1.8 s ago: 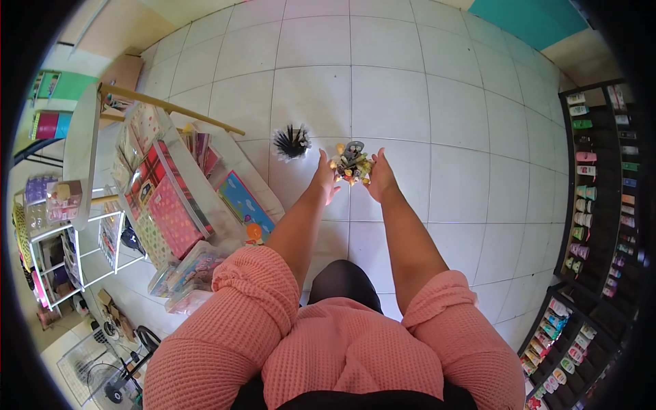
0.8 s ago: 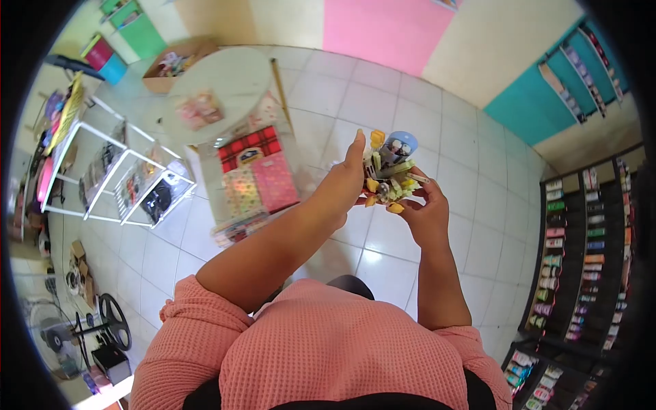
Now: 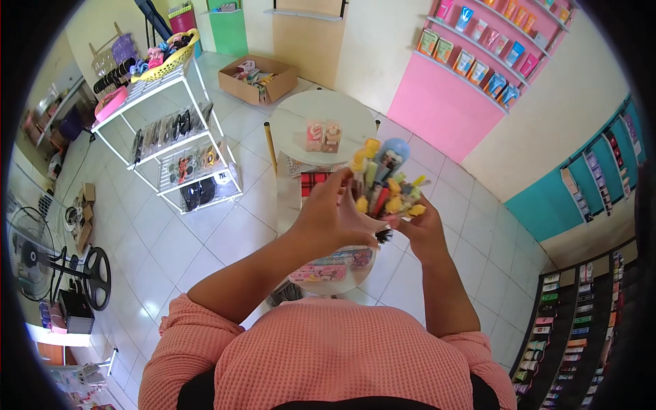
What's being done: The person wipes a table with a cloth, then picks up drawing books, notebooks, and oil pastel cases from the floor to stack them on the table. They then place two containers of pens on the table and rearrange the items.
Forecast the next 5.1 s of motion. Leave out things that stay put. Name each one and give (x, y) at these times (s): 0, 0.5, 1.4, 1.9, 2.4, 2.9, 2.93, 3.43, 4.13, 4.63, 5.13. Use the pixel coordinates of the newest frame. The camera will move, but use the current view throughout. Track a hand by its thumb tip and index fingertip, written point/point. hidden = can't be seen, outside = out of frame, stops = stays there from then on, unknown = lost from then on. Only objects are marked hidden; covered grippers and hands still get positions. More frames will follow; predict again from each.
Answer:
pink cup of colorful pens: (381, 193) (312, 74) (298, 93) stops
white cup of black pens: (383, 237) (383, 237) (383, 237) (383, 237) (383, 237) (383, 237) (383, 237) (383, 237) (379, 240) (396, 259) (411, 257)
left hand: (371, 231)/(356, 179) (323, 94)/(302, 66) (306, 113)/(285, 94) (305, 114)/(288, 93) (294, 106)/(278, 89) (223, 285)/(216, 282) (228, 304)/(221, 302) (234, 335)/(227, 337) (319, 244)/(303, 239) (380, 240)/(377, 238) (409, 234)/(407, 223)
right hand: (387, 221)/(393, 191) (338, 82)/(345, 65) (362, 126)/(361, 118) (315, 101)/(318, 90) (330, 98)/(335, 83) (403, 236)/(406, 242) (400, 240)/(402, 246) (376, 245)/(375, 250) (374, 256)/(376, 258) (394, 268)/(392, 273) (410, 269)/(407, 274)

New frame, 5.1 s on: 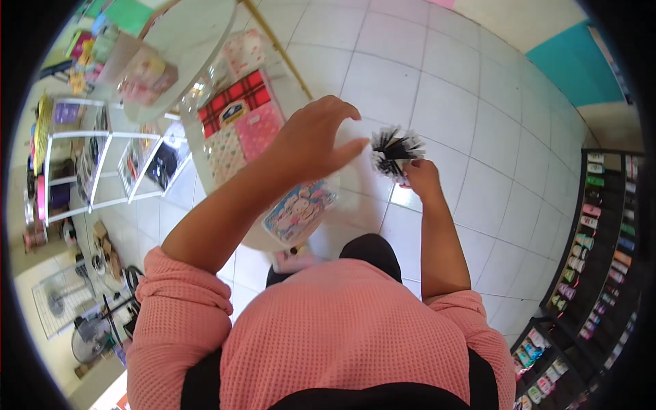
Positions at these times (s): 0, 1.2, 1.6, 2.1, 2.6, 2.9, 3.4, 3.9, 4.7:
white cup of black pens: (397, 156) (74, 292) (54, 269) (81, 318) (49, 121) outside (158, 7) (170, 3) hidden
left hand: (354, 139)/(348, 118) (157, 285)/(121, 200) (109, 291)/(63, 146) (109, 307)/(41, 178) (75, 158)/(75, 82) (122, 116)/(108, 100) (130, 86)/(115, 76) (139, 66)/(124, 59) (255, 248)/(257, 239)
right hand: (407, 167)/(406, 174) (188, 263)/(164, 160) (138, 264)/(102, 151) (149, 309)/(95, 201) (93, 168)/(83, 79) (159, 37)/outside (168, 36)/(187, 1) (181, 34)/(197, 2) (369, 198)/(374, 199)

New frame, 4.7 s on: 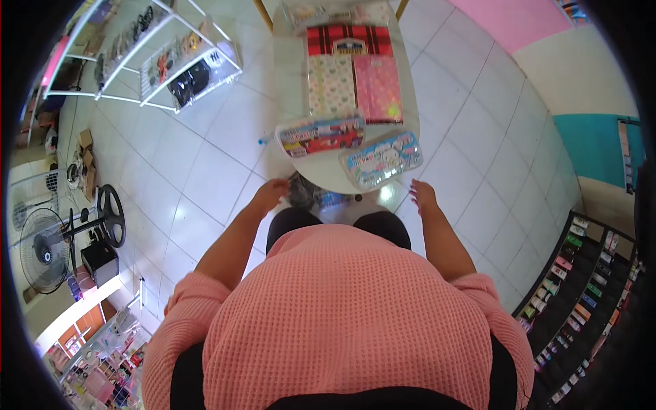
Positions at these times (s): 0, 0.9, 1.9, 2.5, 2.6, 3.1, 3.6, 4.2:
pink oil pastel case: (333, 200) (335, 210) (294, 219) (409, 172) (415, 163) (310, 170) (303, 158) (310, 148)
left hand: (287, 190)/(288, 183) (327, 205)/(325, 202) (265, 221)/(273, 201) (398, 185)/(391, 131) (387, 167)/(381, 129) (294, 184)/(287, 164) (291, 173)/(280, 155) (295, 156)/(279, 141)
right hand: (410, 178)/(409, 181) (349, 206)/(349, 194) (339, 210)/(341, 177) (426, 192)/(418, 143) (438, 175)/(437, 125) (378, 180)/(382, 142) (408, 167)/(427, 137) (408, 165)/(416, 143)

